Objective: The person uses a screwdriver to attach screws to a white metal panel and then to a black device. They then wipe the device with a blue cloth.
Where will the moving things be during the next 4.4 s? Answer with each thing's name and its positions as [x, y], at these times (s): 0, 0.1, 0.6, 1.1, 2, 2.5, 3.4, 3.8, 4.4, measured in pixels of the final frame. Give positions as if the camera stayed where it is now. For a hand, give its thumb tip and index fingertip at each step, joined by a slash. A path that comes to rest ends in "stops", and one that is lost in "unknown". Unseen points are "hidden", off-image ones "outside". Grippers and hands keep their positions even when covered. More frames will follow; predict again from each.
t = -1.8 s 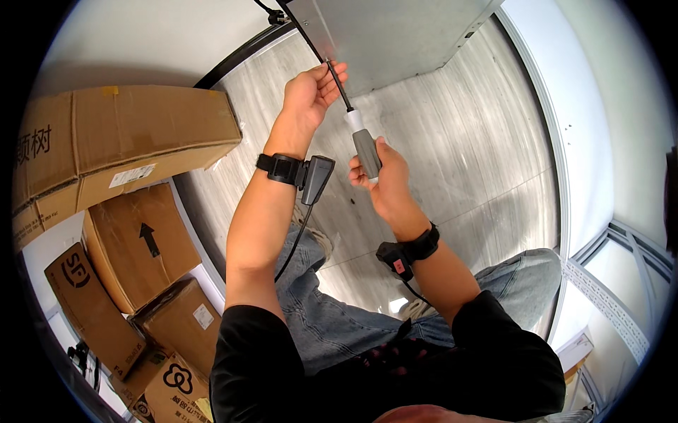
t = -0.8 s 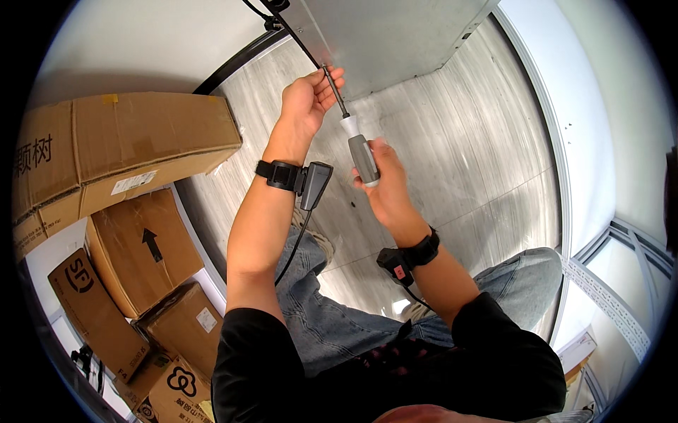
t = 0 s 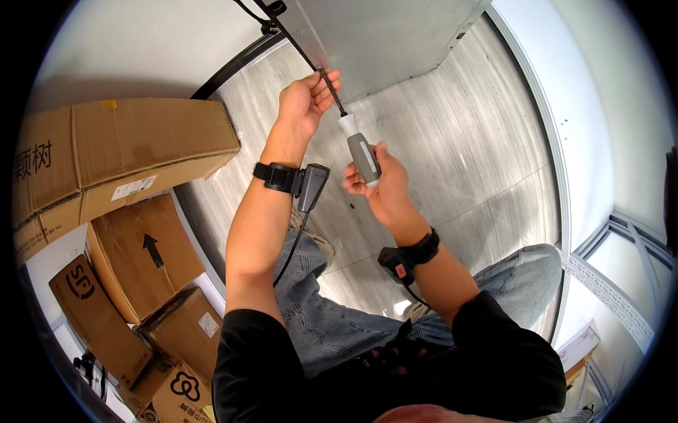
screwdriver with gray and white handle: [351, 129] [348, 131] [349, 127] [348, 130] [505, 109] [561, 123] [539, 118] [487, 101] [395, 132]
left hand: [314, 74]/[327, 72] [316, 74]/[329, 72] [315, 73]/[328, 70] [311, 75]/[322, 71] [488, 34]/[489, 38] [563, 85]/[558, 85] [536, 63]/[529, 60] [480, 20]/[482, 34] [363, 69]/[370, 78]
right hand: [378, 144]/[359, 151] [378, 143]/[359, 150] [375, 141]/[355, 151] [371, 142]/[358, 152] [513, 127]/[496, 128] [558, 132]/[550, 133] [537, 127]/[532, 128] [488, 118]/[484, 118] [399, 148]/[401, 148]

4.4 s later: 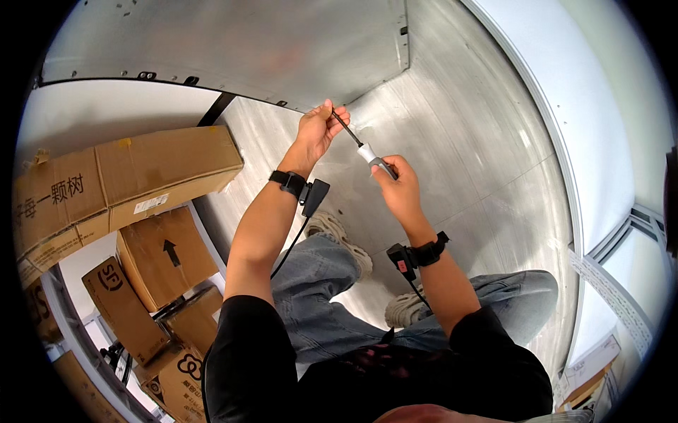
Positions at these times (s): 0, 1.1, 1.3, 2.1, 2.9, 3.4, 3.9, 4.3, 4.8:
screwdriver with gray and white handle: [368, 153] [354, 151] [349, 155] [341, 150] [336, 140] [339, 146] stops
left hand: [325, 99]/[335, 105] [316, 112]/[323, 118] [316, 107]/[323, 113] [312, 102]/[321, 106] [305, 98]/[317, 97] [311, 106]/[323, 104] stops
right hand: [374, 168]/[378, 166] [361, 165]/[366, 162] [355, 168]/[361, 165] [345, 166]/[351, 159] [339, 157]/[348, 147] [346, 170]/[355, 157] [361, 159]/[358, 158] [361, 158]/[355, 159] [355, 155]/[354, 157]

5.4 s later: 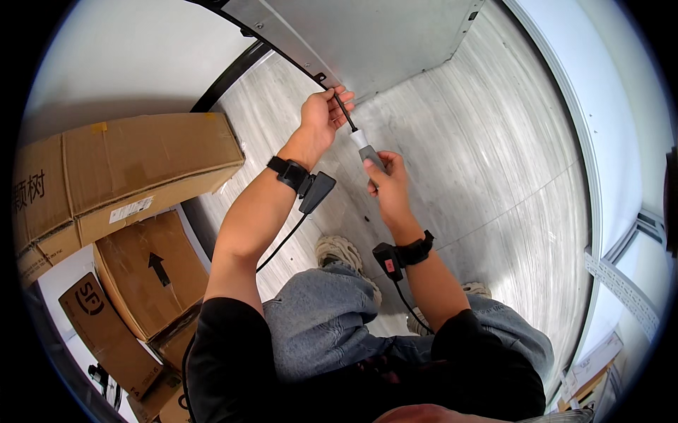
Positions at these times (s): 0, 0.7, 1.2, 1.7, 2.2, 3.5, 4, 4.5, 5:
screwdriver with gray and white handle: [360, 141] [366, 143] [420, 131] [512, 136] [518, 124] [437, 151] [401, 138] [398, 133] [398, 131]
left hand: [330, 90]/[342, 89] [337, 89]/[349, 90] [417, 82]/[428, 86] [518, 76]/[514, 68] [517, 61]/[512, 57] [399, 108]/[402, 112] [368, 92]/[375, 93] [367, 87]/[373, 88] [367, 88]/[373, 87]
right hand: [371, 160]/[375, 159] [380, 160]/[376, 160] [415, 150]/[420, 148] [504, 148]/[503, 150] [512, 136]/[509, 138] [443, 170]/[448, 162] [404, 159]/[411, 150] [401, 153]/[408, 145] [400, 151]/[408, 143]

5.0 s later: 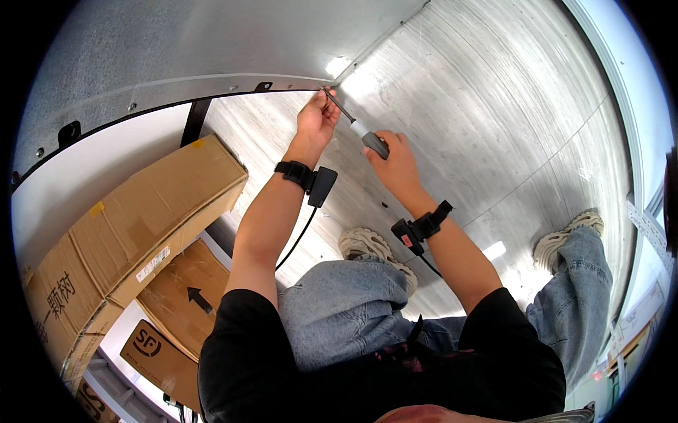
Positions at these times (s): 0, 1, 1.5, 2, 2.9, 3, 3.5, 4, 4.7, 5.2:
right hand: [368, 151]/[377, 137] [386, 139]/[388, 137] [389, 135]/[391, 136] [385, 140]/[389, 141] [390, 132]/[391, 132] [391, 134]/[390, 135] [384, 138]/[389, 139] [385, 137]/[389, 135] [384, 136]/[384, 144] [390, 140]/[386, 154]

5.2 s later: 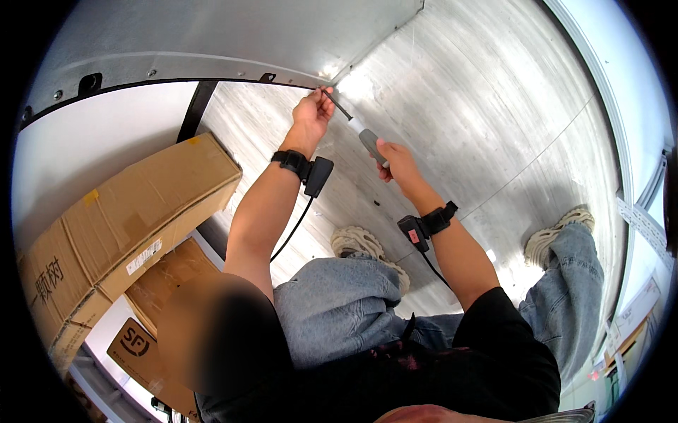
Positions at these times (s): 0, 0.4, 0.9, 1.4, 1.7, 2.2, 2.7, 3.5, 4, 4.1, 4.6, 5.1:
screwdriver with gray and white handle: [357, 126] [442, 91] [567, 104] [544, 96] [486, 97] [426, 116] [398, 112] [381, 107] stops
left hand: [316, 90]/[324, 88] [407, 53]/[410, 52] [573, 40]/[568, 25] [548, 21]/[548, 29] [460, 24]/[465, 31] [374, 77]/[381, 83] [355, 82]/[358, 88] [343, 75]/[352, 76] [340, 74]/[347, 74] stops
right hand: [378, 141]/[374, 155] [457, 118]/[443, 115] [561, 124]/[559, 115] [543, 121]/[544, 108] [494, 124]/[493, 108] [444, 136]/[443, 119] [414, 135]/[415, 118] [393, 129]/[396, 115] [391, 127]/[395, 113] stops

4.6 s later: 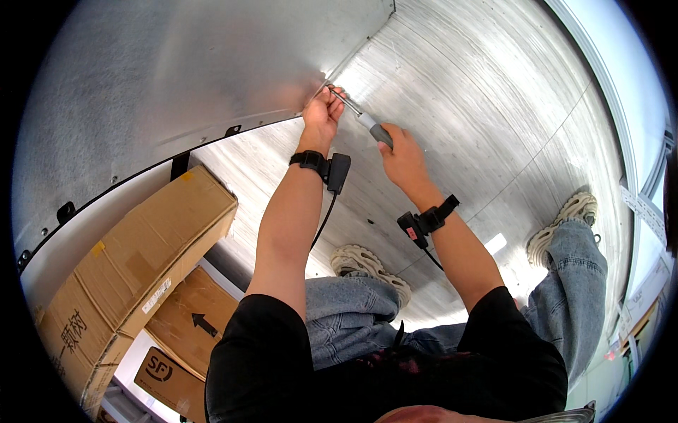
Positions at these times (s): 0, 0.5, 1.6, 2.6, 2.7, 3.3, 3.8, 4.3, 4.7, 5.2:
right hand: [382, 143]/[385, 127] [384, 139]/[389, 123] [383, 135]/[386, 139] [387, 139]/[391, 141] [387, 137]/[390, 142] [388, 138]/[391, 142] [391, 135]/[401, 131] [389, 131]/[386, 145] [379, 138]/[378, 156] [388, 140]/[382, 152]

